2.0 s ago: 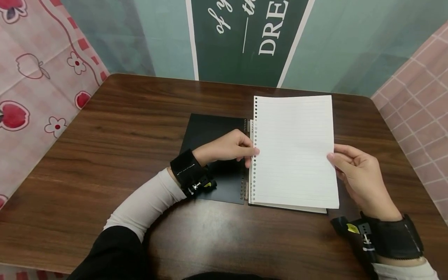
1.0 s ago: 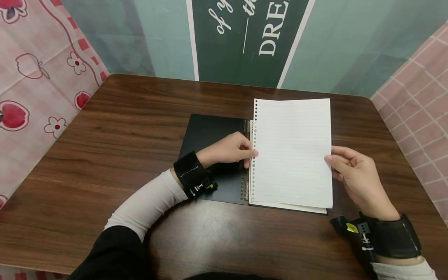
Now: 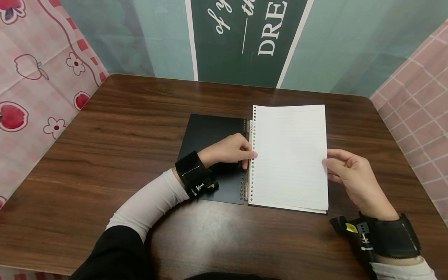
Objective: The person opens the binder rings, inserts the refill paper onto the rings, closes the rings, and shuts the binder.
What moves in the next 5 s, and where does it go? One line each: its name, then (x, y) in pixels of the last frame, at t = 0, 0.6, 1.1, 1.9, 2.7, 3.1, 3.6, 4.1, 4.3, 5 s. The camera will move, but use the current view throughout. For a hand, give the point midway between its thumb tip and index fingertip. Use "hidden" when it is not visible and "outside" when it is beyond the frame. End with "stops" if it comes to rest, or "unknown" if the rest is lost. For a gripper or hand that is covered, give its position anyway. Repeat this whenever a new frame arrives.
white lined refill paper: (289, 157) (287, 161) stops
left hand: (257, 161) (258, 163) (258, 164) (257, 164) (256, 164) (256, 165) (261, 167) (259, 192) (259, 196) (257, 198)
right hand: (330, 158) (329, 158) (330, 161) (325, 149) (296, 158) unknown

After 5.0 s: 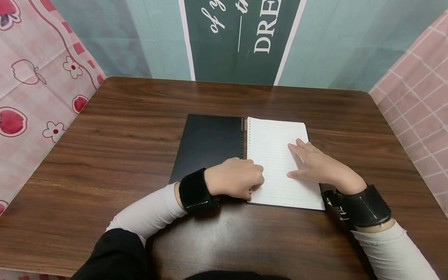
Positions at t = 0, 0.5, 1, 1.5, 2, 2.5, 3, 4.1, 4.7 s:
left hand: (253, 197) (258, 195) (253, 133) (259, 124) (255, 128) (255, 128) (255, 127) (246, 119) (239, 119)

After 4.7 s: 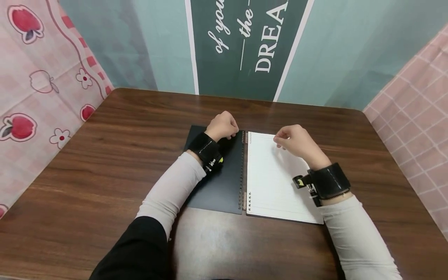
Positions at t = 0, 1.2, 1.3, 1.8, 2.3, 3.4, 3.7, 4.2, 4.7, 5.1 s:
left hand: (241, 131) (245, 134) (245, 134) (245, 133) (246, 133) (246, 135) (245, 141) stops
right hand: (280, 140) (258, 135) (257, 136) (257, 135) (256, 134) (256, 136) (257, 143) stops

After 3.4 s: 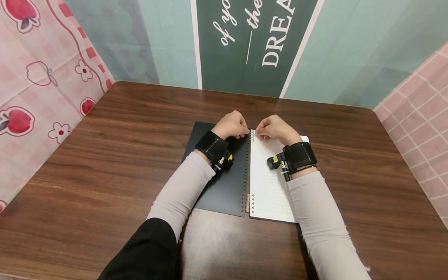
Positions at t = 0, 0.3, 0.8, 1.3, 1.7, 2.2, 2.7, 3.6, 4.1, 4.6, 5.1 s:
left hand: (252, 133) (250, 140) (251, 140) (251, 141) (251, 141) (241, 156) (237, 178) (244, 198) (246, 198) (247, 202) (247, 202)
right hand: (262, 134) (263, 141) (261, 142) (261, 141) (263, 142) (282, 155) (288, 170) (266, 200) (266, 200) (270, 206) (269, 205)

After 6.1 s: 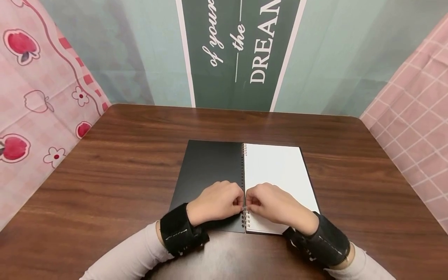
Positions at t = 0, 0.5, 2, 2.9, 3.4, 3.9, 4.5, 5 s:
left hand: (242, 211) (243, 212) (245, 228) (221, 208) (205, 205) (195, 208) (186, 217) (194, 222)
right hand: (256, 211) (257, 211) (257, 229) (263, 209) (281, 172) (295, 162) (296, 171) (295, 172)

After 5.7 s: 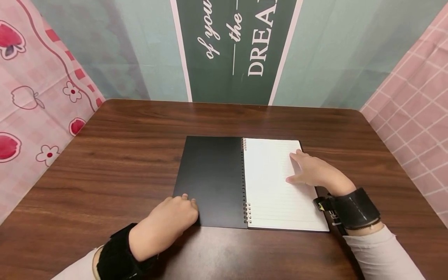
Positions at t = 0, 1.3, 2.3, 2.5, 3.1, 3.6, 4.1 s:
black ring binder: (211, 179) (210, 179) (211, 178) (211, 176) (213, 174) (216, 171) (222, 170)
left hand: (188, 218) (185, 214) (167, 205) (171, 200) (183, 198) (192, 198) (202, 197)

